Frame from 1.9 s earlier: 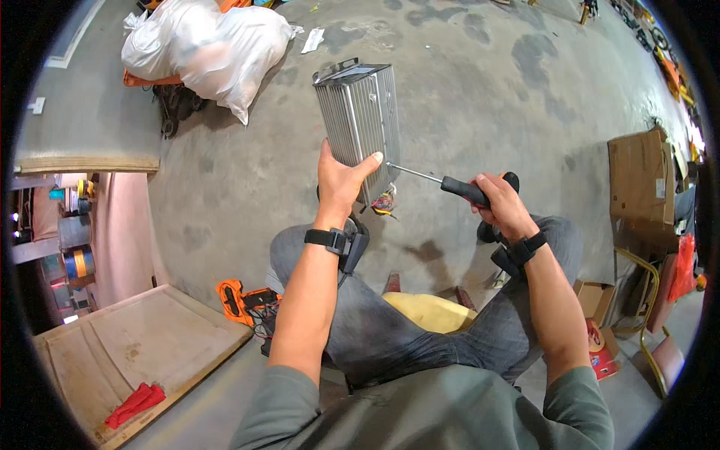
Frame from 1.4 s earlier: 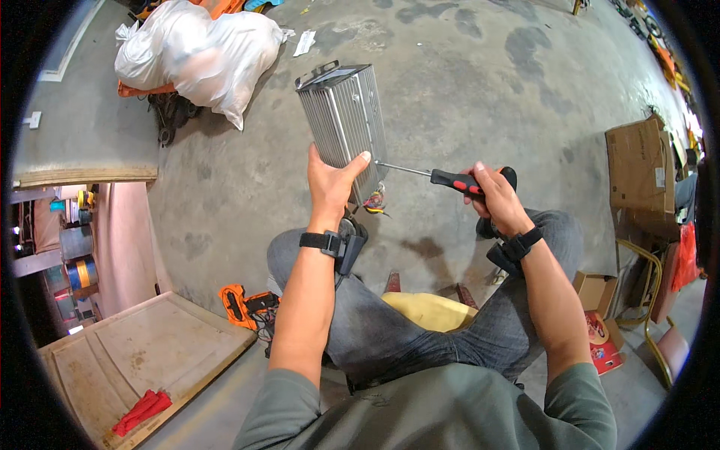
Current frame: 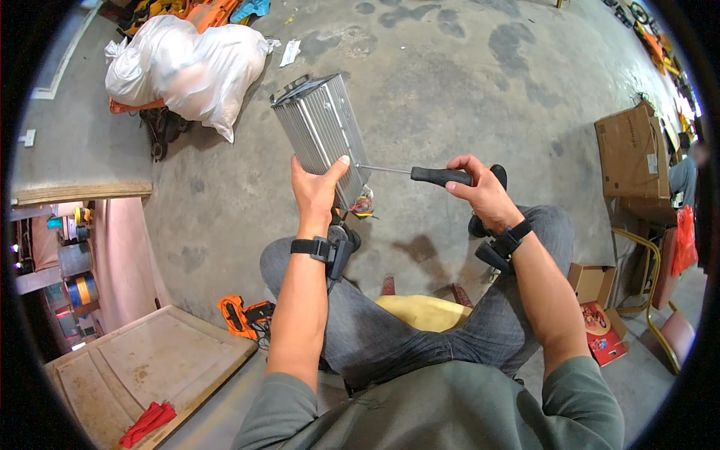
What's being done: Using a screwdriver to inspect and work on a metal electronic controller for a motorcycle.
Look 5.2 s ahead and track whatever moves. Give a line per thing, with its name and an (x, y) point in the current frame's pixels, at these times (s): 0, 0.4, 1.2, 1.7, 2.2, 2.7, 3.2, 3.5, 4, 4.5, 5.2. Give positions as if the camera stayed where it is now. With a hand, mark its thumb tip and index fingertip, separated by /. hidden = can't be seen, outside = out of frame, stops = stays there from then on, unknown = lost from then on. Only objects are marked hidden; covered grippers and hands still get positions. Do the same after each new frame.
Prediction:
finned metal controller with wires: (324, 136) (324, 137) (324, 138) (325, 138) (327, 138) (327, 138) (331, 138) (331, 138) (329, 140) (331, 142) (356, 134)
black and red screwdriver: (422, 174) (424, 176) (424, 175) (427, 175) (428, 170) (429, 170) (431, 171) (433, 170) (432, 174) (428, 187) (396, 165)
left hand: (345, 158)/(318, 143) (345, 157)/(319, 143) (345, 158)/(320, 143) (346, 157)/(319, 144) (347, 157)/(325, 146) (347, 155)/(324, 145) (350, 156)/(327, 146) (350, 155)/(327, 145) (347, 154)/(326, 145) (347, 154)/(330, 146) (369, 150)/(347, 146)
right hand: (447, 178)/(446, 168) (449, 178)/(448, 169) (450, 184)/(445, 177) (452, 179)/(452, 166) (456, 176)/(456, 163) (461, 165)/(455, 159) (460, 166)/(456, 156) (460, 168)/(456, 161) (466, 165)/(455, 166) (456, 212)/(438, 200) (407, 175)/(385, 158)

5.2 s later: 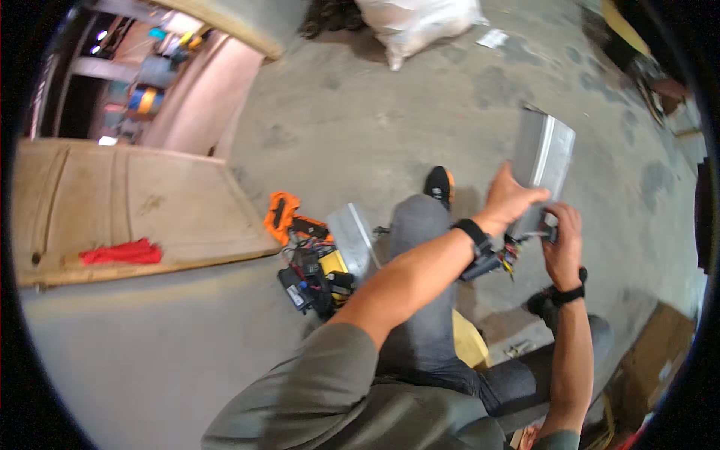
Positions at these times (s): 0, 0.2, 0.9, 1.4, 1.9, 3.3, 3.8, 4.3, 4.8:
finned metal controller with wires: (540, 169) (544, 170) (545, 177) (524, 171) (518, 171) (535, 175) (537, 176) (538, 178) (512, 157)
black and red screwdriver: (550, 220) (554, 232) (564, 230) (548, 266) (546, 250) (555, 255) (557, 249) (558, 253) (557, 234)
left hand: (543, 191)/(523, 169) (546, 195)/(525, 171) (546, 199)/(520, 184) (532, 188)/(522, 171) (523, 186)/(512, 168) (532, 178)/(534, 172) (531, 178)/(534, 172) (530, 173)/(534, 169) (504, 154)/(502, 152)
right hand: (549, 233)/(549, 209) (554, 231)/(553, 207) (560, 232)/(564, 220) (535, 268)/(532, 276) (533, 251)/(530, 257) (540, 251)/(540, 250) (544, 244)/(541, 255) (544, 248)/(539, 255) (545, 234)/(550, 240)

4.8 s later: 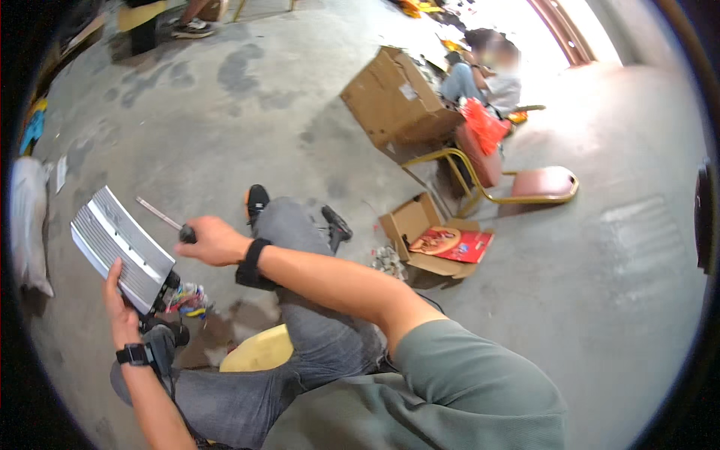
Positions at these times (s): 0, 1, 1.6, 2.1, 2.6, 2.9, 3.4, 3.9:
finned metal controller with wires: (124, 247) (166, 244) (179, 235) (194, 260) (211, 278) (222, 286) (225, 280) (235, 265)
black and red screwdriver: (186, 233) (205, 231) (216, 228) (222, 246) (246, 276) (256, 303) (253, 288) (252, 282)
left hand: (115, 259)/(122, 253) (143, 242)/(159, 239) (137, 258)/(175, 254) (205, 288)/(213, 289) (217, 289)/(218, 293) (231, 293)/(226, 296) (229, 291)/(214, 283) (236, 277)/(223, 272)
right hand: (178, 249)/(191, 240) (189, 243)/(196, 249) (198, 229)/(207, 240) (203, 254)/(218, 264) (222, 263)/(234, 280) (242, 279)/(246, 296) (241, 283)/(243, 293) (242, 283)/(242, 288)

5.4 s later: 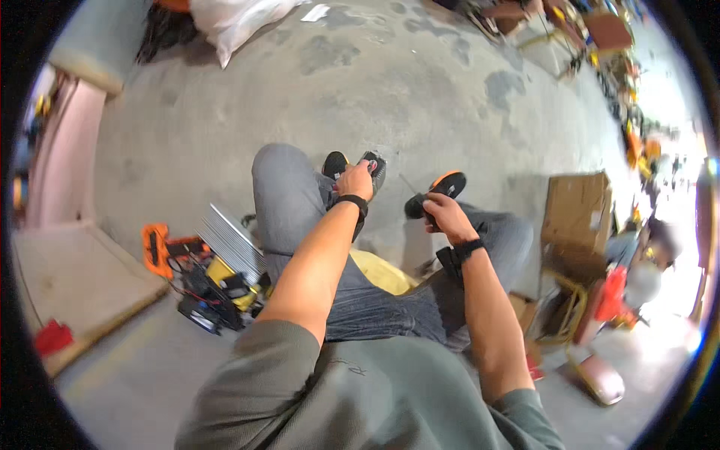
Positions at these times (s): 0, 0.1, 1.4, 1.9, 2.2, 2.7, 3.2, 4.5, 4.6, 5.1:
finned metal controller with wires: (372, 169) (374, 163) (387, 189) stops
black and red screwdriver: (422, 200) (433, 198) (441, 198) (436, 192) (435, 192) (431, 191) (430, 188) (433, 190) (431, 191) (430, 185)
left hand: (365, 172)/(366, 164) (371, 169)/(372, 165) (395, 216)/(397, 199) (399, 219)/(401, 193) stops
right hand: (427, 202)/(423, 203) (440, 203)/(443, 199) (450, 207)/(453, 195) (445, 202)/(449, 190) (443, 201)/(447, 190) (437, 187)/(444, 193) (436, 182)/(444, 188) (442, 185)/(453, 181) (438, 188)/(450, 187) (437, 188)/(447, 181)

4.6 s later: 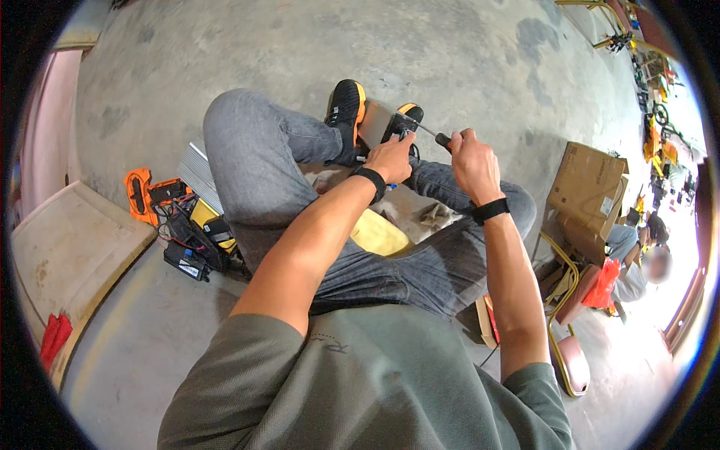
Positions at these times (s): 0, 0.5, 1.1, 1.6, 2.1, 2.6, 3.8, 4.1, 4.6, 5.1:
black and red screwdriver: (443, 139) (443, 134) (443, 134) (449, 136) (455, 136) (453, 139) (452, 131) (450, 131) (452, 132) (457, 125)
right hand: (452, 138)/(465, 138) (451, 139)/(464, 133) (451, 141)/(455, 134) (460, 140)/(465, 129) (468, 141)/(470, 125) (468, 136)/(476, 128) (467, 138)/(473, 124) (466, 139)/(472, 123) (470, 145)/(471, 125) (474, 137)/(479, 122)

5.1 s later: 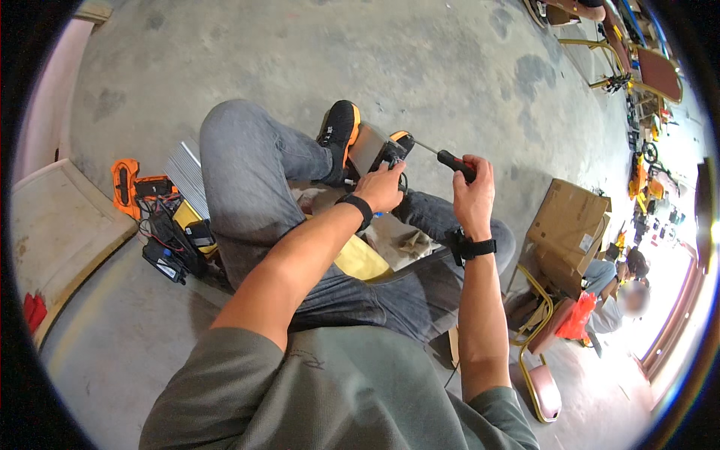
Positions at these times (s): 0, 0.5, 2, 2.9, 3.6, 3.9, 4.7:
finned metal controller with wires: (377, 151) (393, 155) (372, 149) stops
black and red screwdriver: (447, 159) (455, 169) (418, 156) (410, 152) (413, 150) stops
left hand: (398, 193)/(399, 161) (389, 147)/(387, 131) (395, 85)/(390, 95) (392, 90)/(389, 93) (387, 93)/(391, 98) (388, 96)/(390, 100) (387, 100)/(390, 100)
right hand: (462, 172)/(468, 158) (474, 184)/(479, 174) (431, 164)/(439, 154) (417, 159)/(428, 151) (420, 156)/(430, 140) (417, 159)/(430, 143) (425, 162)/(439, 150)

